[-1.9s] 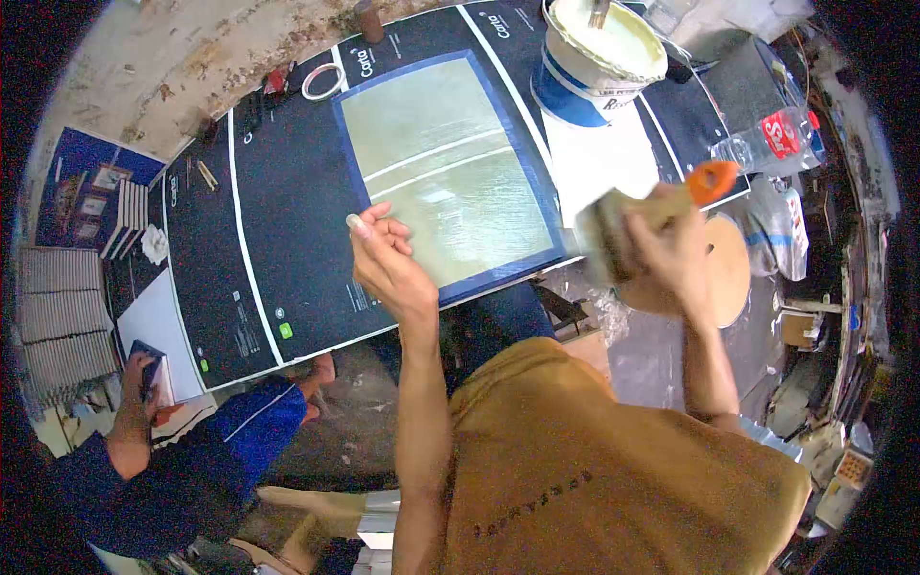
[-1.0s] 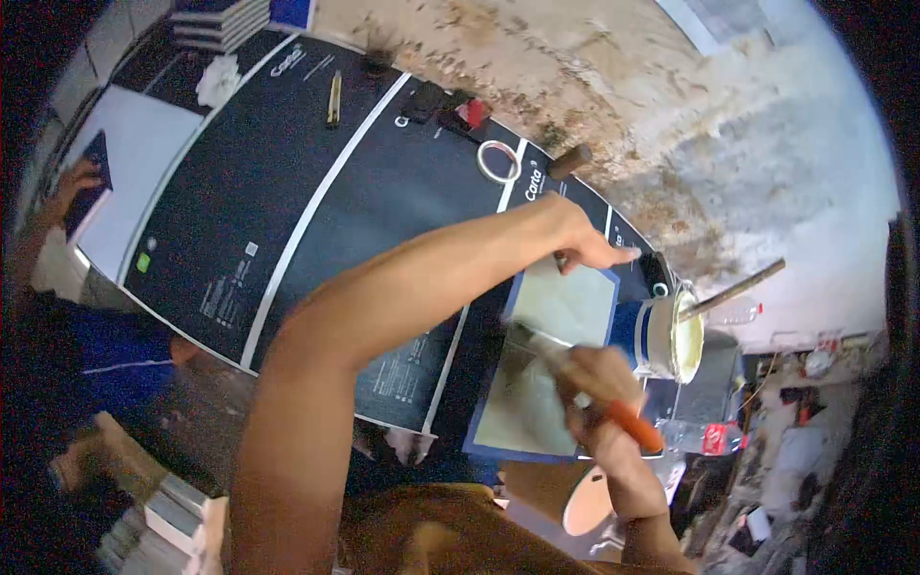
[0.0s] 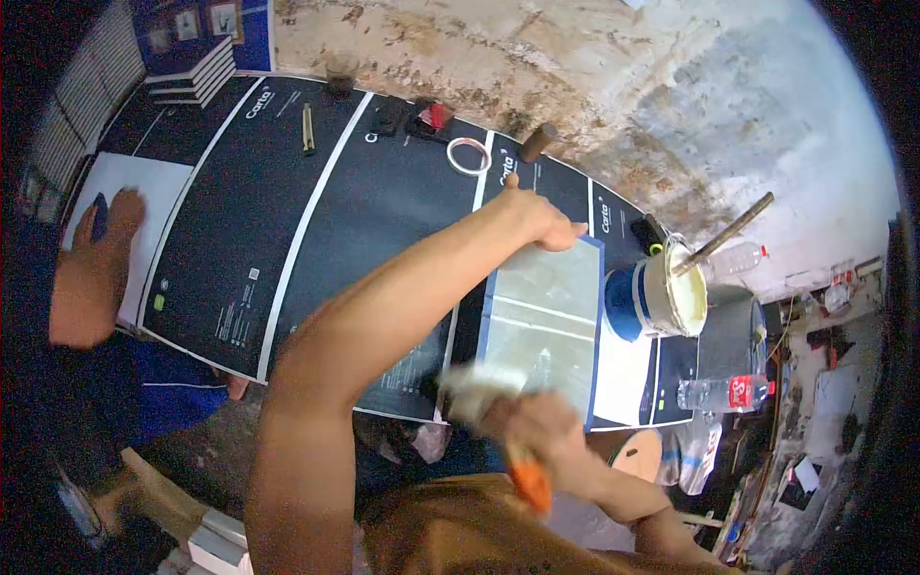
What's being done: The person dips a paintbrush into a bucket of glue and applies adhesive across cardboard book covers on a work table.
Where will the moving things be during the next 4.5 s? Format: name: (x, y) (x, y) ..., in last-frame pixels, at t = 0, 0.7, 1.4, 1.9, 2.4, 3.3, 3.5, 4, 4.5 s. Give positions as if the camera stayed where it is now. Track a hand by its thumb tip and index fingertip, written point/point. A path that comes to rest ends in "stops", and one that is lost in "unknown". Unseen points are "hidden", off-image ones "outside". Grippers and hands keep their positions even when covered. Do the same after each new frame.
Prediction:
wide paintbrush with orange-tipped handle: (503, 427) (555, 394) (529, 478) (547, 509) (595, 453) (597, 472) (628, 449) (705, 446) (566, 302)
left hand: (591, 231)/(552, 225) (604, 230)/(551, 222) (608, 233)/(545, 237) (605, 235)/(545, 241) (605, 236)/(545, 238) (601, 226)/(541, 229) (598, 227)/(538, 232) (579, 267)/(550, 238) (523, 429)/(513, 386)
right hand: (514, 433)/(513, 412) (550, 422)/(545, 390) (540, 489)/(530, 466) (558, 495)/(542, 474) (591, 473)/(586, 446) (600, 482)/(597, 467) (627, 448)/(621, 434) (690, 459)/(693, 440) (562, 330)/(574, 314)

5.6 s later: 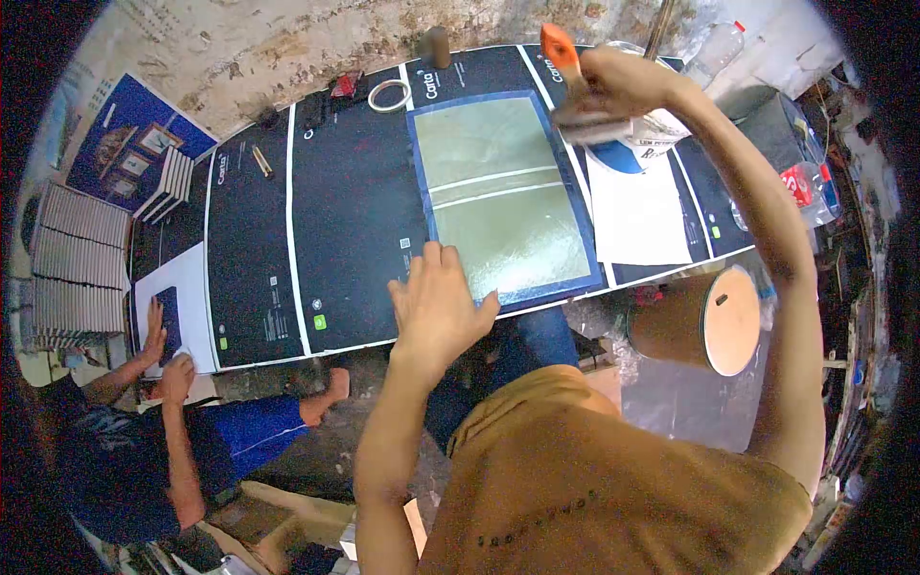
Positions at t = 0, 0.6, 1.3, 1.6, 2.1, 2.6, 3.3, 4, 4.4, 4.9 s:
wide paintbrush with orange-tipped handle: (582, 93) (497, 61) (413, 43) (433, 63) (495, 138) (638, 107) (522, 291) (737, 206) (571, 230) (681, 146)
left hand: (488, 297)/(450, 260) (496, 291)/(454, 252) (498, 291)/(456, 252) (500, 294)/(457, 255) (502, 296)/(459, 259) (453, 204)/(437, 196) (451, 89)/(430, 118) (443, 144)/(425, 131) (470, 284)/(458, 264) (497, 269)/(466, 239)
right hand: (577, 105)/(574, 97) (494, 60)/(492, 48) (408, 64)/(410, 56) (432, 82)/(434, 73) (490, 131)/(508, 148) (606, 111)/(610, 107) (528, 286)/(490, 270) (726, 220)/(729, 200) (569, 231)/(576, 230) (660, 133)/(667, 131)

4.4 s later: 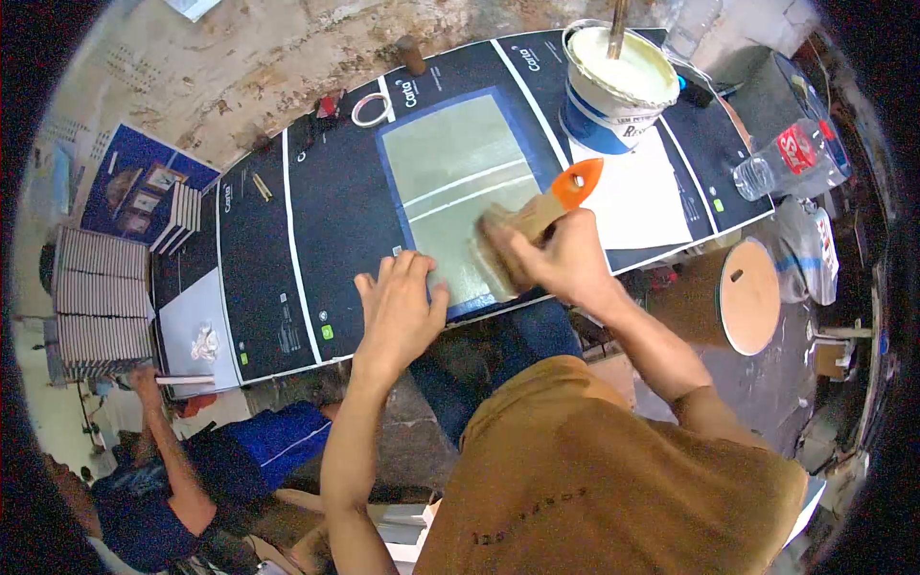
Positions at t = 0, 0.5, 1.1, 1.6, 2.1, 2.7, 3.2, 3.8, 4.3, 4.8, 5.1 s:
wide paintbrush with orange-tipped handle: (532, 224) (638, 119) (609, 136) (622, 215) (505, 84) (393, 89) (555, 37) (603, 86) (727, 149) (725, 38) (639, 34)
blue-edged cardboard book cover: (469, 190) (469, 190) (469, 190) (469, 190) (469, 190) (469, 190) (467, 191) (451, 195) (283, 293) (196, 333) (196, 333)
left hand: (441, 288)/(429, 269) (466, 271)/(435, 245) (478, 269)/(444, 240) (480, 272)/(445, 242) (482, 269)/(443, 240) (486, 268)/(444, 240) (392, 204)/(398, 209) (381, 217)/(386, 222) (243, 303)/(242, 310) (387, 213)/(368, 185) (410, 288)/(393, 264)
right hand: (528, 226)/(539, 224) (610, 109)/(622, 106) (580, 132)/(591, 132) (615, 208)/(624, 214) (497, 80)/(513, 75) (403, 92)/(394, 82) (522, 43)/(528, 30) (604, 81)/(617, 70) (729, 151)/(728, 138) (722, 27)/(719, 34) (634, 24)/(651, 34)

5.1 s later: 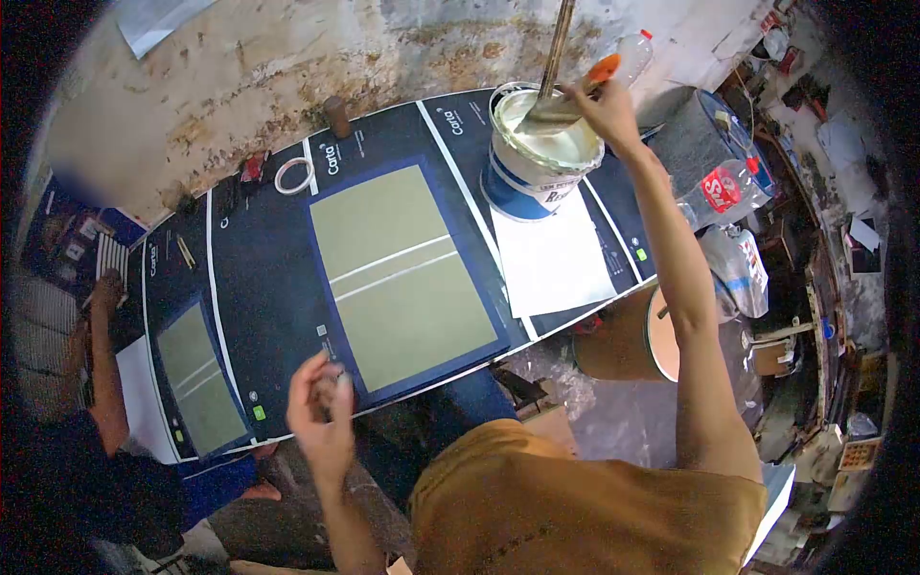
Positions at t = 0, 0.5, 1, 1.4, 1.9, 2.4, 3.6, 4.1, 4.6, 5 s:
wide paintbrush with orange-tipped handle: (568, 98) (583, 101) (533, 62) (373, 177) (453, 235) (535, 267) (430, 182) (402, 127) (310, 147) (320, 179)
left hand: (340, 382)/(321, 358) (288, 485)/(278, 476) (312, 360)/(311, 339) (352, 320)/(367, 312) (307, 343)/(349, 314) (295, 359)/(335, 316) (335, 325)/(361, 317) stops
right hand: (565, 88)/(580, 97) (577, 69)/(594, 80) (496, 47)/(514, 34) (363, 170)/(379, 150) (432, 232)/(447, 228) (506, 261)/(519, 254) (426, 178)/(434, 167) (391, 127)/(400, 119) (314, 170)/(311, 159) (322, 182)/(326, 171)

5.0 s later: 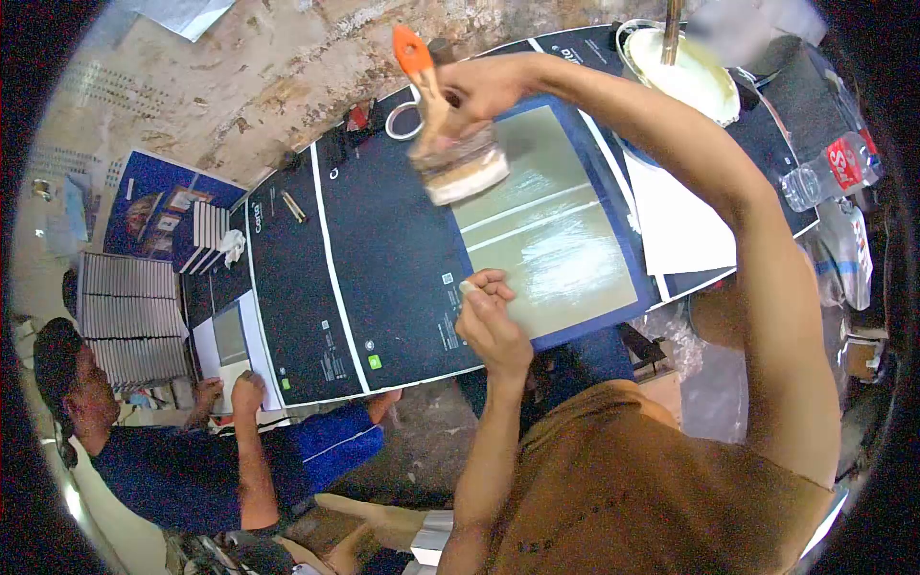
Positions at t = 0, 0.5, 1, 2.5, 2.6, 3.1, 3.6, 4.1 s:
wide paintbrush with orange-tipped handle: (443, 122) (534, 38) (640, 94) (741, 265) (715, 279) (686, 253) (652, 181) (592, 129)
right hand: (446, 126)/(449, 114) (513, 63)/(525, 47) (605, 112)/(615, 96) (711, 263)/(723, 257) (679, 273)/(693, 266) (663, 254)/(677, 247) (630, 183)/(643, 176) (583, 129)/(591, 110)

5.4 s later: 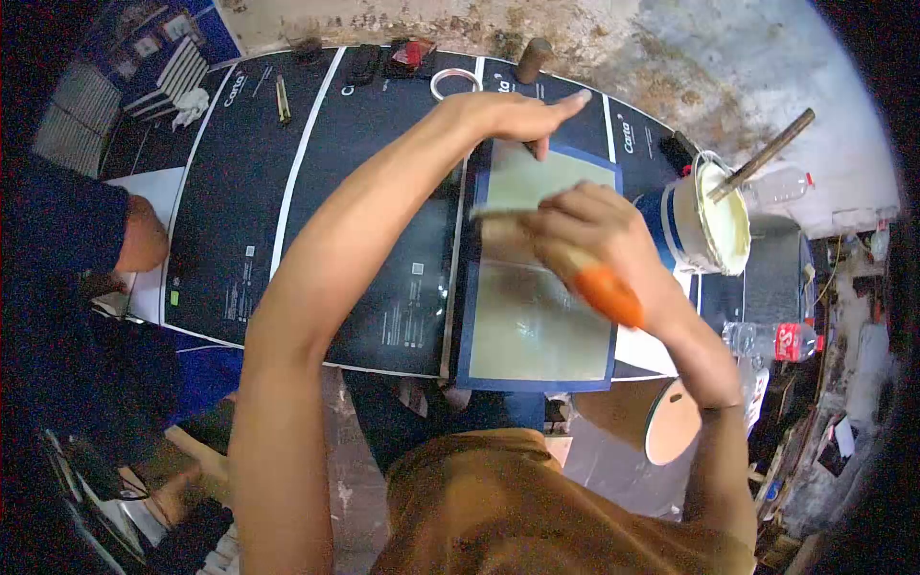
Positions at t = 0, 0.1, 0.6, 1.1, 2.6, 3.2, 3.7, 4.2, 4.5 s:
wide paintbrush with orange-tipped handle: (558, 256) (526, 209) (483, 333) (573, 284) (543, 447) (511, 453) (590, 462) (594, 428) (602, 466)
left hand: (588, 106)/(541, 154) (598, 106)/(544, 156) (595, 121)/(571, 128) (596, 123)/(555, 146) (599, 140)/(555, 135) (593, 135)/(554, 135) (608, 143)/(568, 129) (609, 148)/(565, 140) (609, 150)/(567, 143)
right hand: (554, 249)/(537, 225) (524, 247)/(509, 217) (478, 302)/(464, 279) (529, 286)/(523, 260) (533, 446)/(517, 407) (531, 442)/(504, 414) (591, 458)/(574, 430) (590, 435)/(575, 406) (602, 460)/(588, 436)

